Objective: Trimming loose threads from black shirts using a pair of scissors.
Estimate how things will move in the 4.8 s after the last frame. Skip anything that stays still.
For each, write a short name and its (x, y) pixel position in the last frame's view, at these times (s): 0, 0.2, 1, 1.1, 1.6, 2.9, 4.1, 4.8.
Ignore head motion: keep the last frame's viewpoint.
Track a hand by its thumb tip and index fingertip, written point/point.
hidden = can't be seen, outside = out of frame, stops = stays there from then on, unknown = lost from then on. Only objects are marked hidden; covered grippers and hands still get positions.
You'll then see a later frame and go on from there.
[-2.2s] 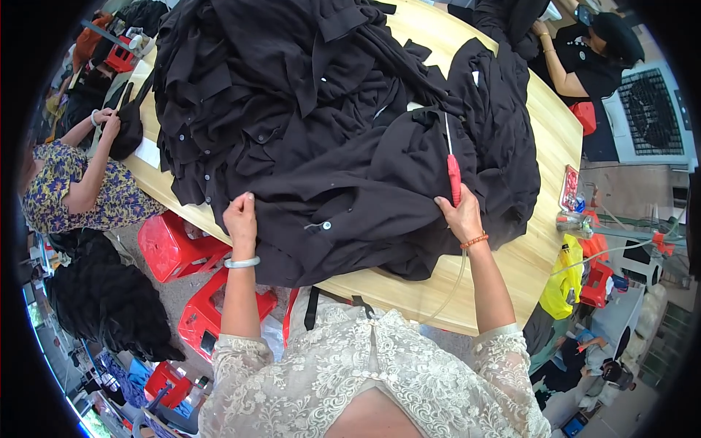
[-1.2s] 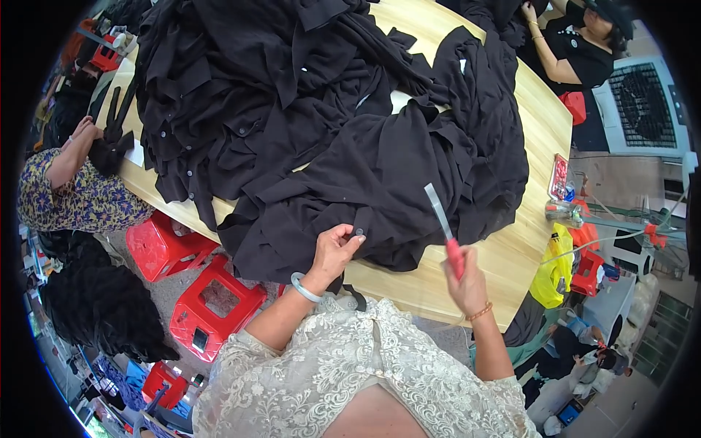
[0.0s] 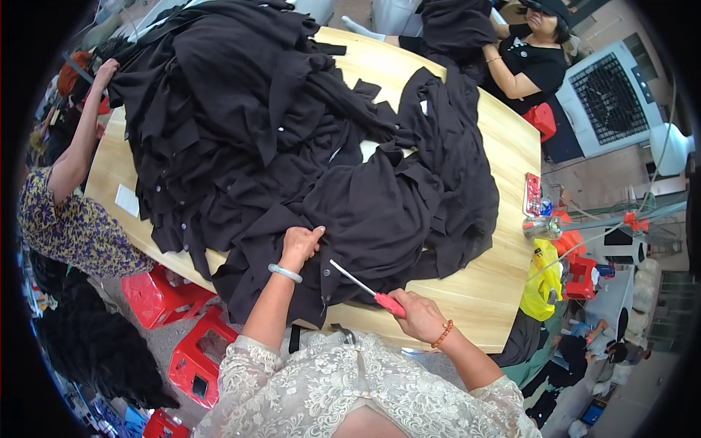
red-handled thread trimming tool: (378, 297) (382, 288) (365, 283) (367, 278) (394, 298) (431, 195) (384, 239) (416, 250)
black button-up shirt: (350, 224) (348, 229) (347, 227) (348, 227) (341, 221) (300, 145) stops
black button-up shirt: hidden hidden hidden hidden hidden (306, 260) (326, 252) (330, 258)
left hand: (323, 228)/(315, 246) (306, 226)/(305, 234) (296, 237)/(301, 245) (294, 237)/(299, 243) (272, 233)/(282, 233) (238, 250)/(234, 251) (295, 317)/(282, 304) (326, 297)/(331, 298)
right hand: (394, 312)/(392, 299) (396, 305)/(394, 292) (377, 304)/(383, 291) (376, 302)/(382, 290) (402, 312)/(406, 302) (420, 236)/(415, 216) (382, 268)/(392, 249) (416, 273)/(419, 261)

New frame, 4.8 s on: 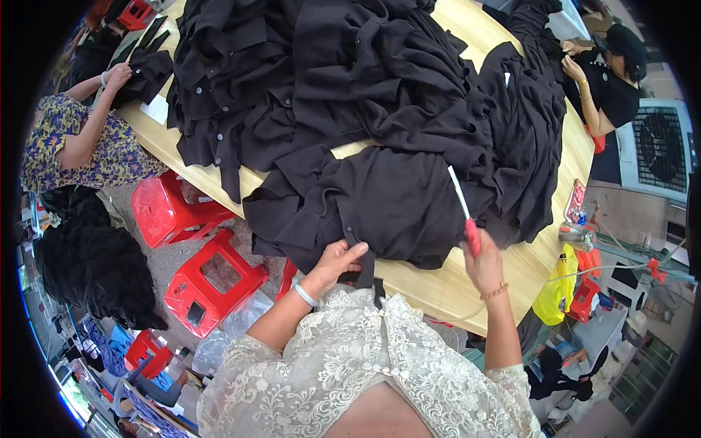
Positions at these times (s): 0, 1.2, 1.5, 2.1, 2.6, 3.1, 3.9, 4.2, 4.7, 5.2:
red-handled thread trimming tool: (469, 221) (395, 263) (395, 259) (388, 254) (380, 244) (359, 232) (417, 223) (397, 194) (436, 190) (442, 224)
black button-up shirt: (378, 206) (378, 207) (379, 205) (375, 205) (378, 203) (346, 95) (406, 87) stops
black button-up shirt: hidden hidden hidden hidden hidden hidden (349, 208) (343, 198) (369, 186) (360, 201)
left hand: (365, 247)/(367, 249) (327, 181)/(327, 194) (320, 196)/(314, 200) (308, 206)/(306, 209) (301, 198)/(303, 194) (305, 188)/(306, 184) (314, 154)/(311, 129) (314, 235)/(307, 208) (339, 219)/(339, 182) (330, 254)/(326, 228)
right hand: (463, 245)/(468, 234) (410, 281)/(409, 264) (412, 277)/(409, 261) (407, 272)/(404, 257) (398, 265)/(398, 252) (375, 255)/(382, 247) (421, 247)/(429, 244) (400, 222)/(408, 225) (443, 218)/(443, 214) (439, 247)/(447, 248)

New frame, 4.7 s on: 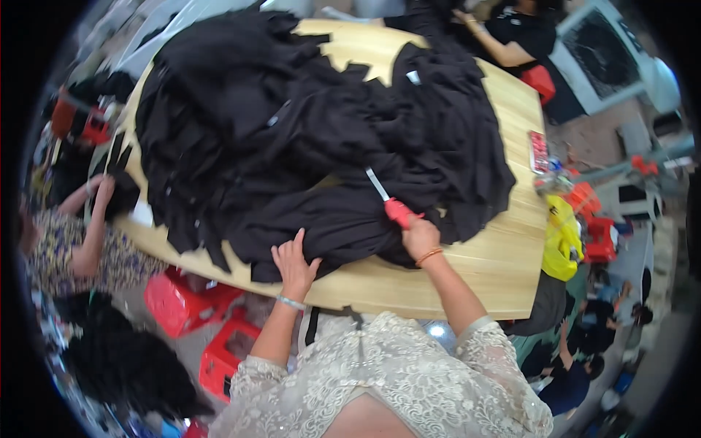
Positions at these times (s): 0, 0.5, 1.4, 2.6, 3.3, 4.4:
red-handled thread trimming tool: (390, 204) (405, 231) (368, 253) (352, 264) (373, 252) (373, 280)
black button-up shirt: (329, 224) (325, 240) (337, 240) (324, 239) (325, 246) (320, 249)
left hand: (316, 262)/(301, 231) (316, 294)/(303, 273) (287, 239)/(295, 245) (282, 249)/(283, 255) (309, 261)/(311, 256) (311, 302)/(306, 298)
right hand: (406, 225)/(405, 222) (412, 252)/(420, 250) (390, 272)/(393, 266) (372, 276)/(375, 264) (388, 265)/(389, 253) (393, 289)/(392, 277)

